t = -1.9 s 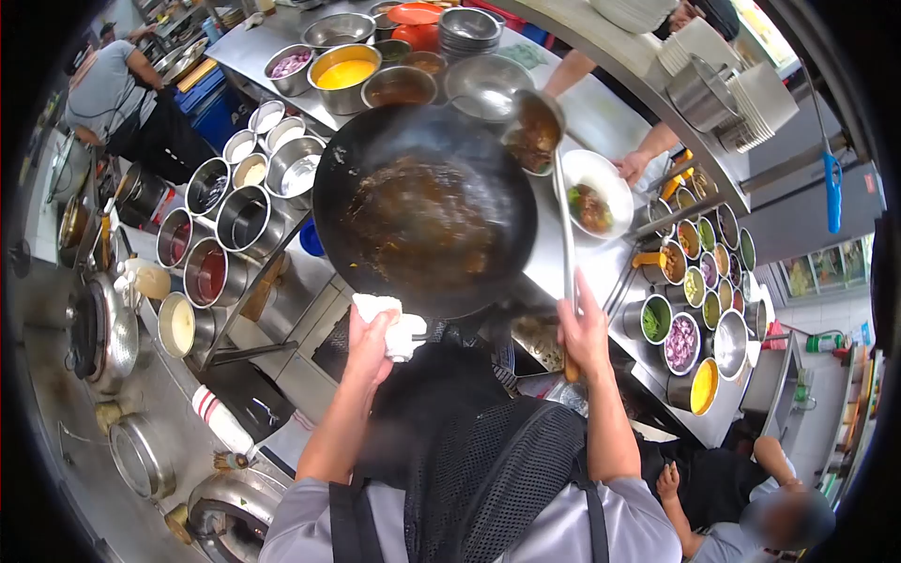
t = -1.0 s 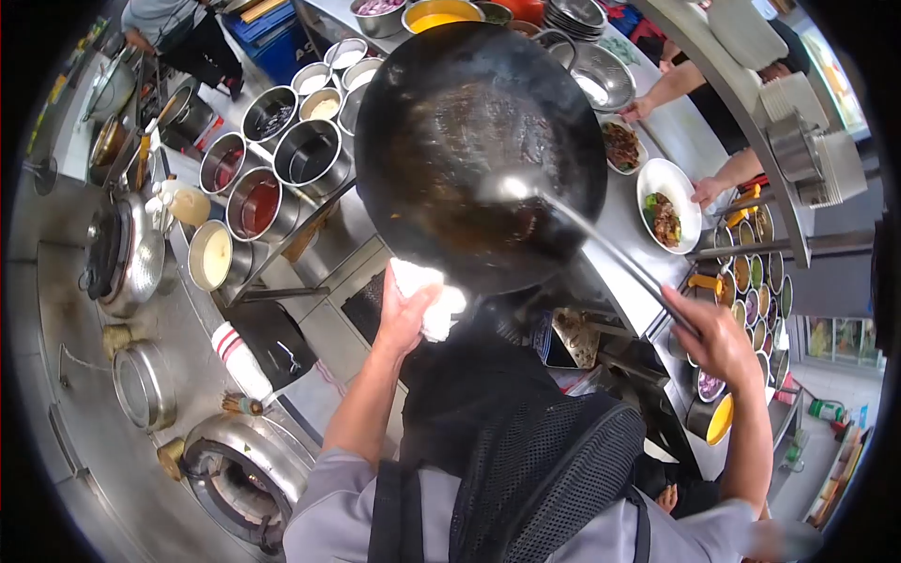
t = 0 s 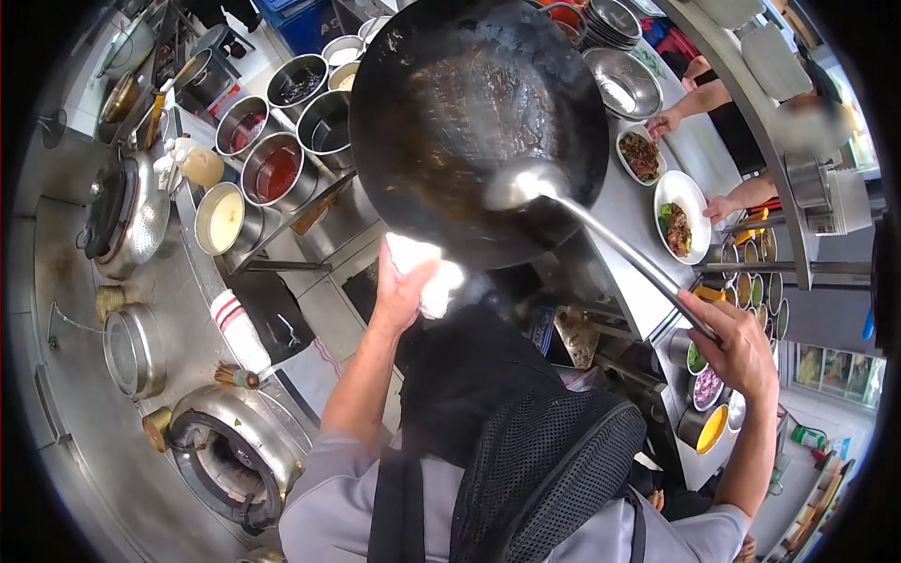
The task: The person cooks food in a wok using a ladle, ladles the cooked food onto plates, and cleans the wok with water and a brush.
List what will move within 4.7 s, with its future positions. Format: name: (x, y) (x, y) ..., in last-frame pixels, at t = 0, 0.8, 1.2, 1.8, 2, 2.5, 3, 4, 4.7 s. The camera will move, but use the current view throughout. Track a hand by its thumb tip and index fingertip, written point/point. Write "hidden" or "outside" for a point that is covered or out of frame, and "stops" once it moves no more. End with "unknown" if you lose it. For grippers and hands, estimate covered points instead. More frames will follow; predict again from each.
black wok: (479, 129) (441, 136) (384, 213) (386, 262) (385, 261) (360, 241) (350, 258) (408, 232) (423, 221)
long steel ladle: (598, 232) (568, 155) (513, 205) (460, 321) (446, 304) (462, 275) (473, 265) (609, 213) (679, 205)
small white cloth: (425, 274) (404, 296) (367, 357) (388, 375) (387, 376) (387, 375) (374, 390) (388, 349) (374, 345)
left hand: (430, 259)/(412, 227) (405, 283)/(381, 246) (370, 346)/(345, 322) (385, 368)/(363, 357) (387, 369)/(366, 357) (389, 364)/(359, 355) (369, 381)/(336, 368) (390, 336)/(382, 323) (373, 329)/(370, 313)
right hand: (700, 333)/(686, 288) (657, 274)/(645, 233) (597, 291)/(588, 250) (550, 345)/(535, 327) (564, 332)/(540, 317) (549, 324)/(532, 293) (566, 309)/(548, 283) (670, 315)/(651, 283) (663, 266)/(678, 247)

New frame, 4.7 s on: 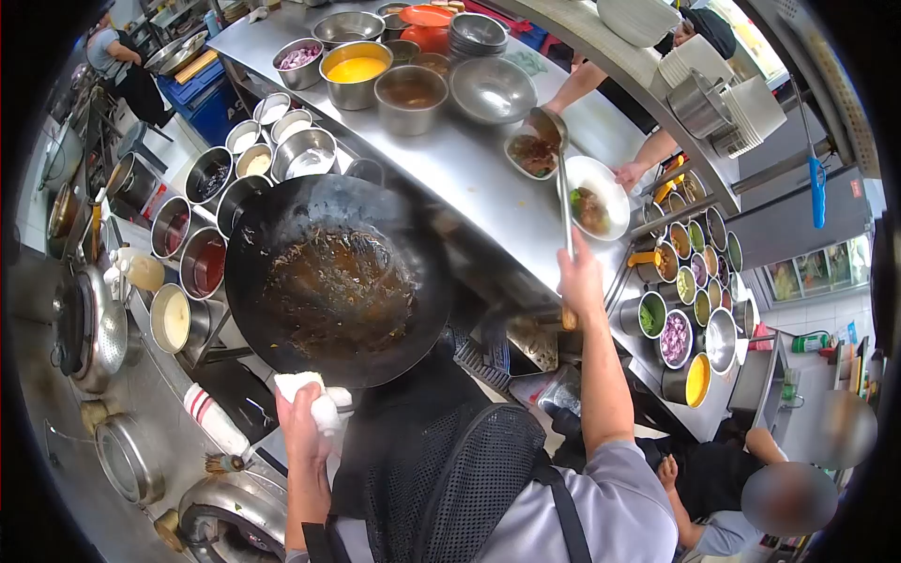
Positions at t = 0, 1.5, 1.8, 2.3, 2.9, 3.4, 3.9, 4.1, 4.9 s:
black wok: (338, 281) (390, 261) (306, 277) (241, 536) (244, 562) stops
long steel ladle: (562, 190) (521, 306) (380, 304) (223, 481) (153, 529) (156, 537) (113, 493) (113, 455) (124, 512)
small white cloth: (314, 400) (326, 387) (285, 439) outside (278, 542) (339, 544) (348, 534) stops
left hand: (308, 386)/(304, 372) (317, 380)/(322, 368) (278, 431)/(277, 419) outside (267, 550)/(270, 550) (324, 557)/(349, 556) (340, 534)/(355, 545) (328, 553)/outside (207, 540)/(213, 547)
right hand: (563, 252)/(576, 229) (507, 438)/(508, 418) (494, 381)/(498, 370) (301, 446)/(291, 436) (176, 509)/(165, 507) (158, 526)/(162, 523) (122, 459)/(112, 463) (122, 444)/(119, 439) (99, 469)/(106, 470)

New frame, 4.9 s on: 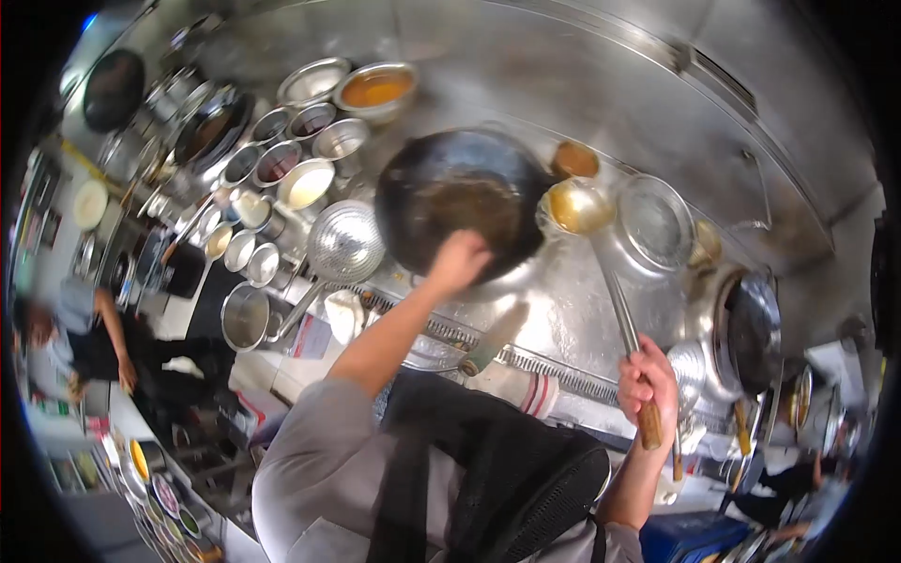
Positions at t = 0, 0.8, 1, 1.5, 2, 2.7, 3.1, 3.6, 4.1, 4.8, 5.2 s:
long steel ladle: (605, 274) (656, 263) (661, 256) (575, 255) (628, 240) (646, 251) (502, 229) (365, 221) (369, 237) (354, 226) (349, 224)
bamboo wok brush: (493, 339) (493, 339) (493, 339) (493, 339) (493, 339) (493, 339) (493, 339) (493, 330) (501, 219) (470, 217) (464, 225)
left hand: (487, 256)/(479, 247) (297, 296)/(296, 284) (354, 269)/(356, 256) (467, 256)/(472, 246) (446, 284)/(442, 283) (452, 286)/(447, 272) (488, 336)/(493, 279) (350, 250)/(344, 235) (292, 258)/(294, 261) (302, 234)/(299, 233) (307, 235)/(303, 231)
right hand: (639, 354)/(635, 334) (653, 289)/(653, 285) (665, 276)/(665, 281) (609, 313)/(605, 311) (604, 306)/(625, 286) (664, 276)/(663, 285) (518, 259)/(518, 258) (473, 339)/(497, 321) (482, 255)/(501, 241) (483, 229)/(485, 208) (480, 247)/(478, 221)

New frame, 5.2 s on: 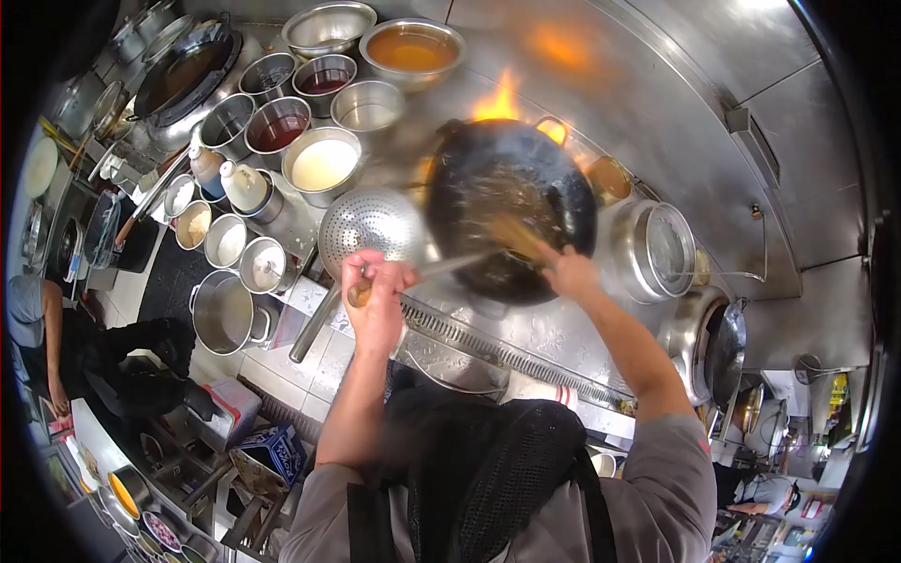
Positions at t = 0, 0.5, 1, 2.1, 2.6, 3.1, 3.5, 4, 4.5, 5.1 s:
long steel ladle: (458, 262) (492, 261) (480, 261) (512, 267) (489, 255) (495, 256) (490, 260) (499, 276) (503, 265) (556, 249)
bamboo wok brush: (527, 243) (524, 255) (530, 239) (528, 263) (526, 244) (539, 252) (524, 255) (547, 220) (586, 226) (698, 242)
left hand: (389, 268)/(377, 258) (462, 315)/(452, 304) (416, 287)/(404, 282) (469, 327)/(461, 320) (407, 288)/(394, 283) (425, 284)/(414, 275) (405, 317)/(395, 297) (417, 335)/(440, 352) (432, 347)/(422, 328) (427, 313)/(433, 292)
right hand: (548, 274)/(544, 243) (538, 272)/(535, 253) (549, 268)/(545, 239) (539, 280)/(535, 261) (551, 267)/(551, 235) (557, 277)/(555, 248) (526, 267)/(526, 251) (541, 259)/(546, 224) (602, 256)/(609, 224) (710, 290)/(718, 255)

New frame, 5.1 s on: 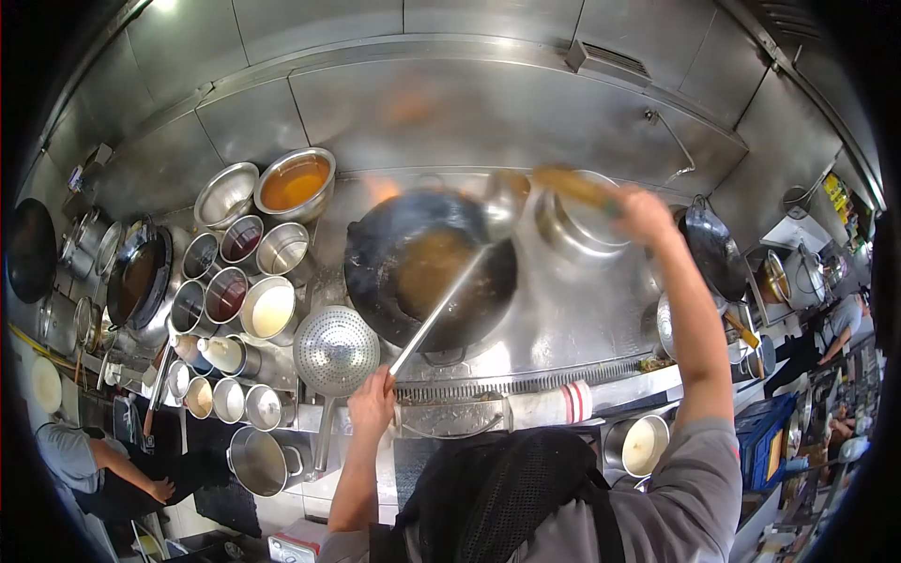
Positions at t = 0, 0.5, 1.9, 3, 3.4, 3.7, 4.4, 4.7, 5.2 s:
long steel ladle: (459, 281) (528, 302) (579, 359) (518, 339) stops
small white cloth: (376, 419) (376, 419) (376, 419) (364, 410) (402, 372) (430, 357) stops
bamboo wok brush: (580, 190) (619, 277) (667, 312) (447, 305) (407, 267) (478, 279) (460, 322) (379, 295) (394, 310)
left hand: (390, 386)/(384, 368) (428, 388)/(429, 371) (554, 433)/(543, 422) (363, 408)/(360, 397) (379, 361)/(403, 360) (442, 353)/(430, 345) (433, 356)/(429, 348) (439, 354)/(435, 344) (440, 354)/(431, 349)
right hand: (618, 221)/(605, 186) (653, 302)/(641, 267) (668, 333)/(678, 319) (480, 312)/(477, 292) (419, 292)/(421, 269) (504, 291)/(491, 268) (494, 329)/(480, 311) (405, 307)/(399, 287) (413, 314)/(412, 307)

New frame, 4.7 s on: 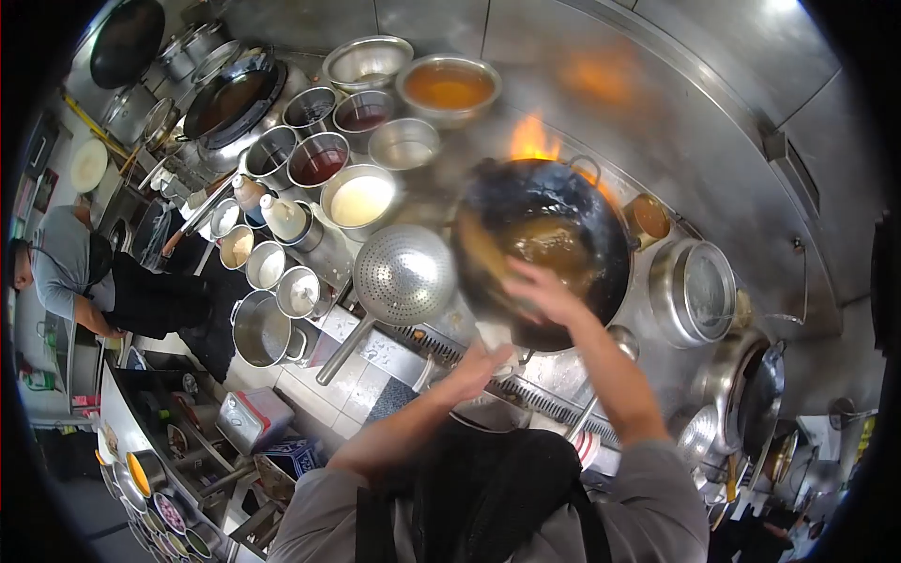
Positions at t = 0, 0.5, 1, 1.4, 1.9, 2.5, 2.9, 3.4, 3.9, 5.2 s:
bamboo wok brush: (489, 256) (497, 283) (570, 306) (509, 248) (561, 248) (554, 250) (579, 276) (566, 277) (590, 280) (606, 282)
right hand: (509, 287)/(511, 259) (516, 303)/(514, 288) (583, 343)/(586, 309) (508, 278)/(523, 258) (561, 277)/(571, 263) (554, 283)/(562, 262) (594, 309)/(595, 287) (579, 302)/(580, 274) (606, 307)/(607, 281) (617, 314)/(622, 286)

